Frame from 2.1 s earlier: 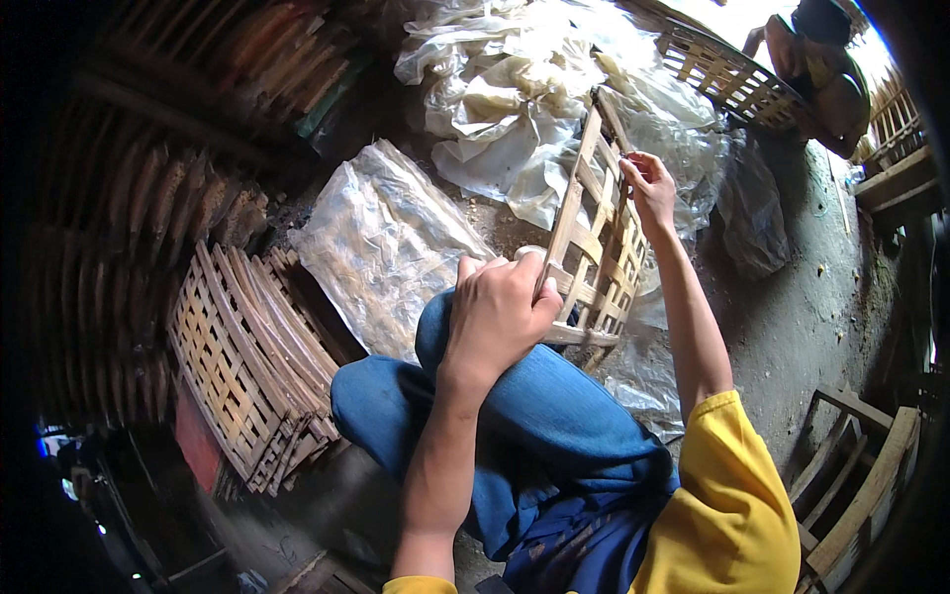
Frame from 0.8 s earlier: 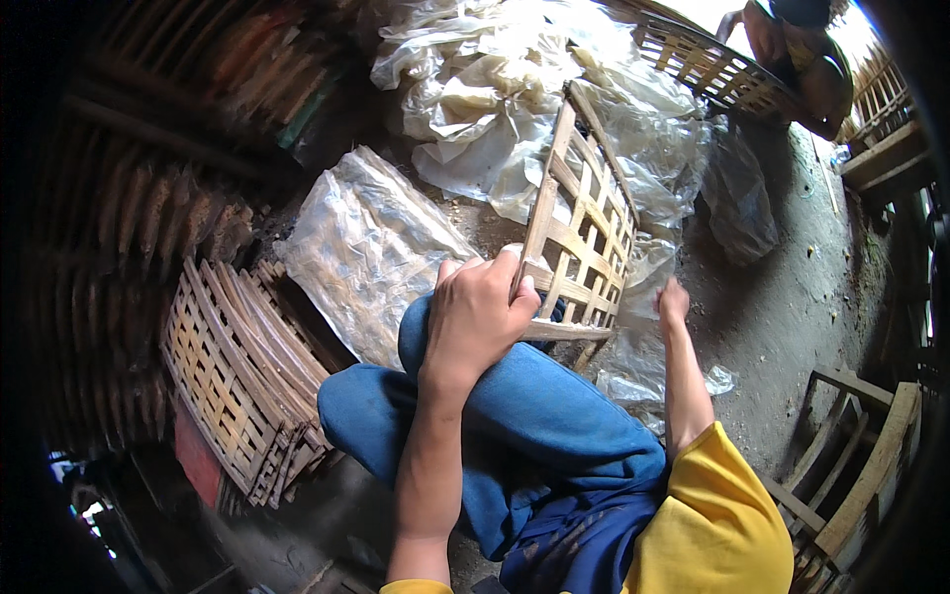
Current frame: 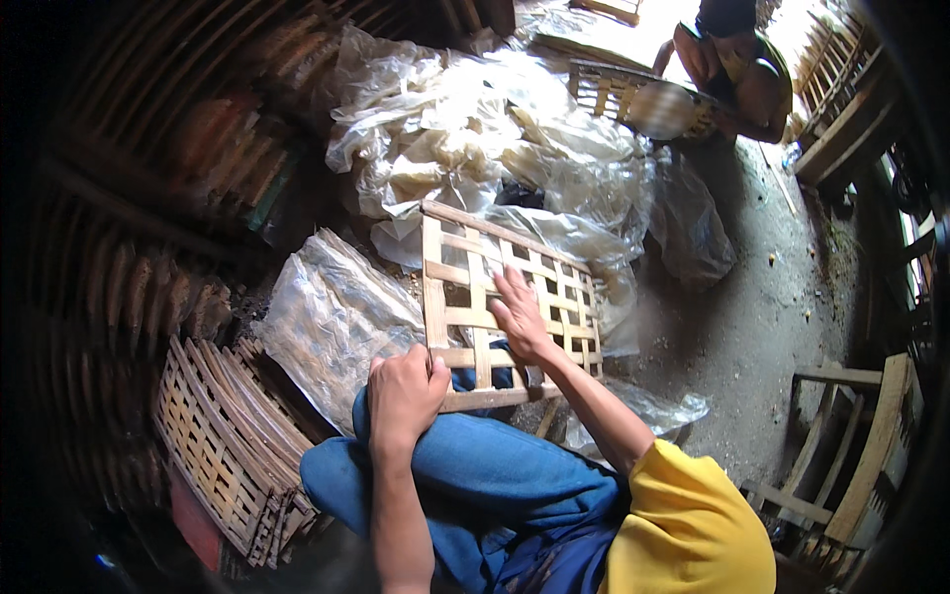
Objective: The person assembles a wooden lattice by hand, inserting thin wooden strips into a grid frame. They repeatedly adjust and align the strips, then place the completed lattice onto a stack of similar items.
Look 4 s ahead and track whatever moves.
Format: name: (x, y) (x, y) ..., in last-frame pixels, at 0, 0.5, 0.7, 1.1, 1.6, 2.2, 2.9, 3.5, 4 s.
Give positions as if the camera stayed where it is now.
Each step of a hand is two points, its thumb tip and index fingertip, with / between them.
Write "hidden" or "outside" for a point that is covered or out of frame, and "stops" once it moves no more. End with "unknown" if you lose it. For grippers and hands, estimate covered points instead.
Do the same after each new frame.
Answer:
woven bamboo lattice panel: (505, 309) (522, 303) (534, 293) (544, 287) (607, 275) (588, 341) (514, 355) (511, 346) (506, 351)
left hand: (439, 363)/(425, 371) (473, 355)/(456, 360) (487, 353)/(466, 352) (473, 353)/(453, 306) (501, 377)/(469, 309) (580, 440)/(521, 316) (504, 382)/(465, 306) (492, 370)/(459, 304) (479, 374)/(450, 312)
right hand: (491, 306)/(495, 271) (562, 435)/(593, 385) (529, 402)/(553, 343) (583, 349)/(588, 332) (693, 221)/(686, 228) (596, 194)/(586, 195) (530, 335)/(531, 311) (506, 332)/(508, 303) (574, 377)/(582, 358)

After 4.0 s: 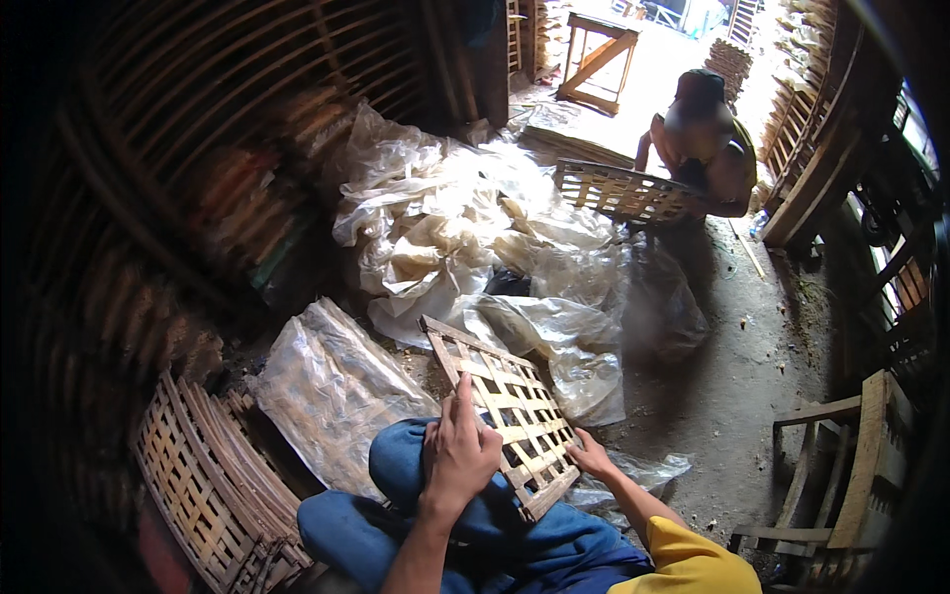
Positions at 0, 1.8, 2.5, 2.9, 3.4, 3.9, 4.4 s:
left hand: (489, 426)/(467, 371) (509, 426)/(490, 369) (507, 424)/(488, 368) (502, 428)/(483, 371) (509, 424)/(490, 367) (498, 418)/(474, 362) (499, 428)/(476, 369)
right hand: (567, 443)/(574, 426) (556, 420)/(550, 414) (555, 419)/(551, 413) (554, 420)/(555, 420) (555, 417)/(560, 422) (489, 403)/(479, 364) (589, 454)/(601, 432)

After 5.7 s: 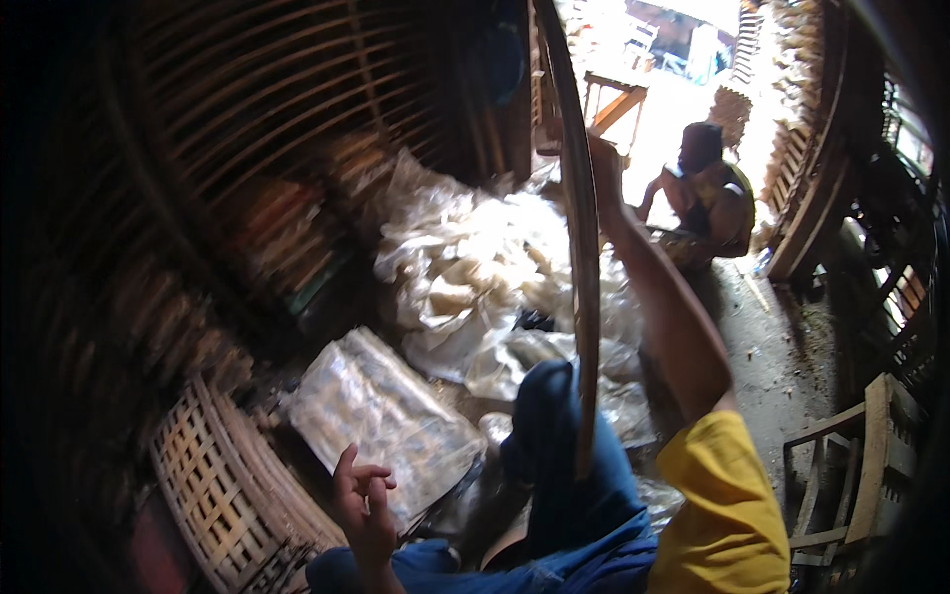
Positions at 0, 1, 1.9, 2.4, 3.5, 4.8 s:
woven bamboo lattice panel: (579, 223) (314, 434) (328, 431) (338, 427) (341, 435) (386, 414)
left hand: (380, 474)/(360, 442) (380, 514)/(339, 476) (384, 519)/(343, 481) (381, 518)/(346, 483) (382, 524)/(336, 488) (377, 504)/(363, 485)
right hand: (565, 124)/(567, 139) (347, 417)/(366, 413) (348, 422)/(366, 413) (350, 427)/(366, 418) (358, 419)/(371, 405) (493, 411)/(500, 404)

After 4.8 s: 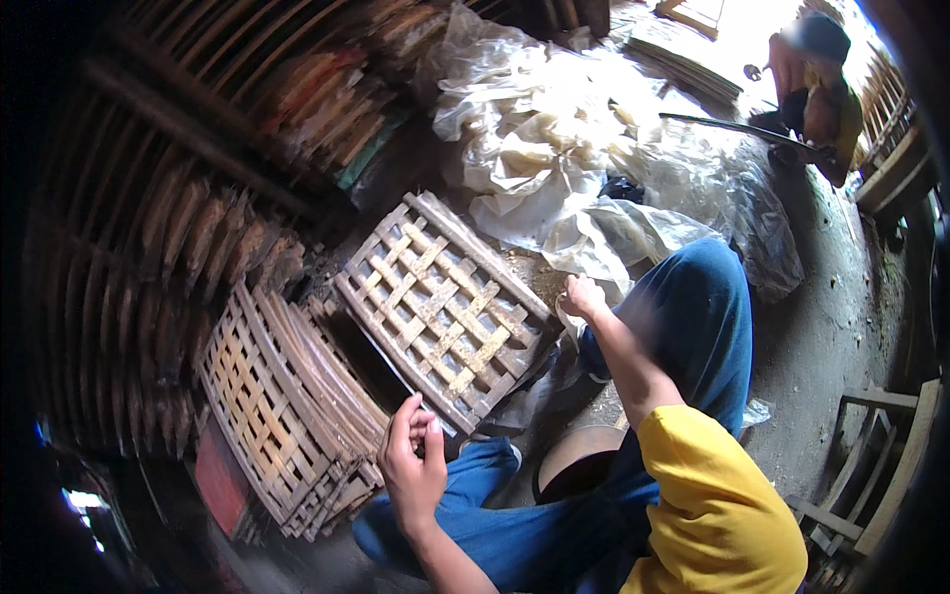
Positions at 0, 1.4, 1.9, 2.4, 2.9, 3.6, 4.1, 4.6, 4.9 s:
translucent plastic sheet: (609, 249) (722, 190) (700, 292) (692, 269) (683, 274) (611, 264) (664, 266) (565, 211) (341, 202)
left hand: (437, 421)/(421, 397) (647, 207)/(632, 100) (684, 250)/(686, 241) (642, 218)/(635, 202) (682, 218)/(673, 212) (733, 292)/(724, 235) (675, 184)/(660, 185) (558, 135)/(552, 128) (288, 210)/(274, 199)
right hand: (568, 290)/(575, 283) (765, 165)/(750, 141) (714, 279)/(722, 224) (745, 284)/(751, 277) (714, 299)/(727, 299) (744, 273)/(749, 246) (722, 389)/(722, 380) (626, 151)/(633, 148) (403, 125)/(389, 104)

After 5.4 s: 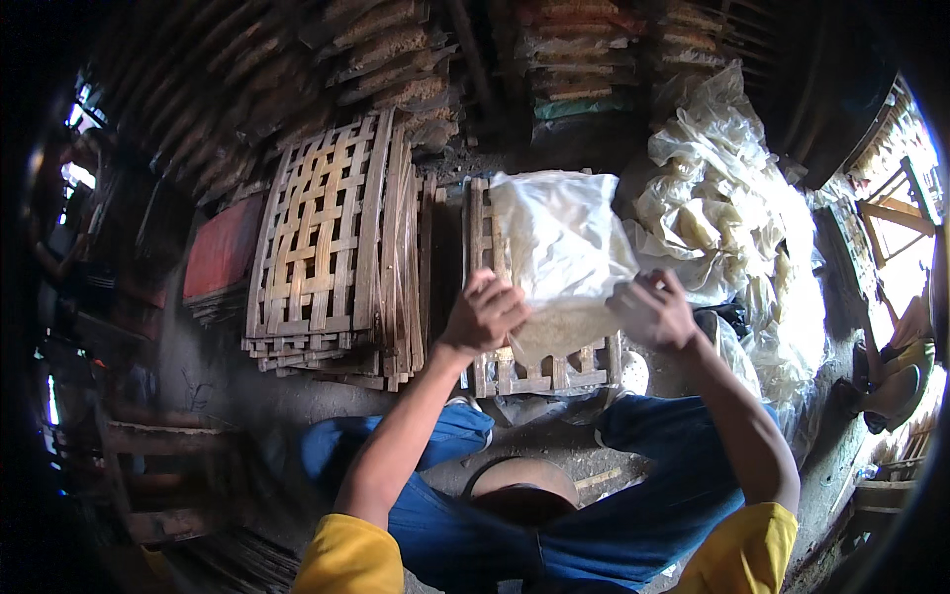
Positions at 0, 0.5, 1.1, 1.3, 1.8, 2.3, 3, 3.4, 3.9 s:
translucent plastic sheet: (561, 260) (545, 288) (546, 288) (543, 276) (538, 266) (543, 276) stops
left hand: (523, 308)/(519, 306) (484, 360)/(492, 356) (551, 378)/(524, 342) (552, 380)/(526, 346) stops
right hand: (629, 315)/(616, 297) (559, 390)/(561, 377) (552, 297)/(540, 263) (559, 210)/(561, 176) (535, 174)/(526, 148) (604, 226)/(593, 199) (552, 199)/(537, 174) (564, 197)/(560, 172) (551, 222)/(545, 199)

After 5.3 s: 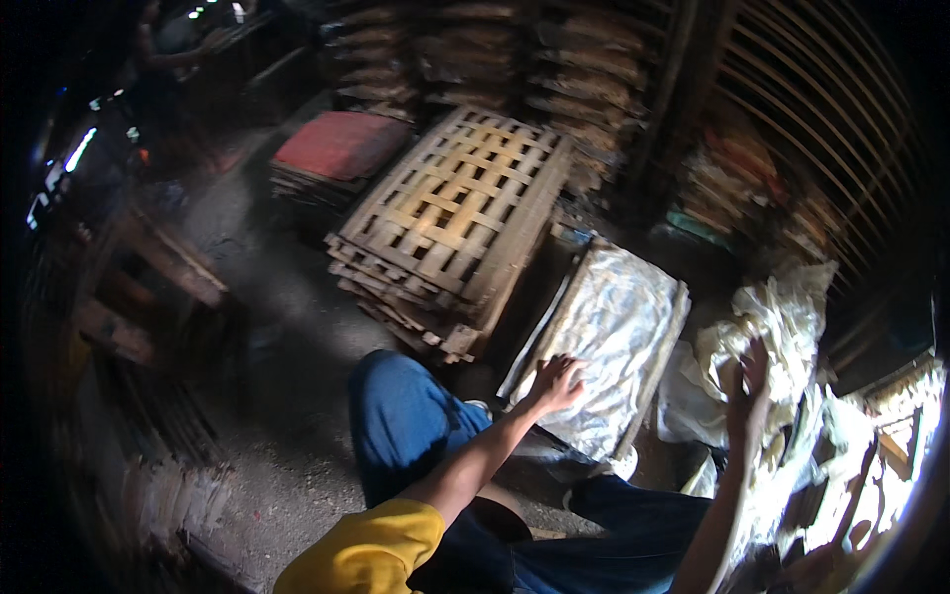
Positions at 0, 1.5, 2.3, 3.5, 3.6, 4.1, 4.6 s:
woven bamboo lattice panel: (453, 200) (453, 200) (464, 200) (831, 408) (809, 466) (721, 555) (731, 552)
left hand: (584, 378)/(585, 361) (454, 279)/(445, 241) (490, 239)/(505, 206) (867, 353)/(851, 346) (848, 404)/(832, 400) (742, 541)/(737, 525) (749, 529)/(761, 519)
right hand: (739, 366)/(758, 342) (720, 393)/(738, 361) (717, 405)/(739, 368) (668, 578)/(677, 572) (661, 583)/(669, 578) outside (729, 579)/(741, 575)

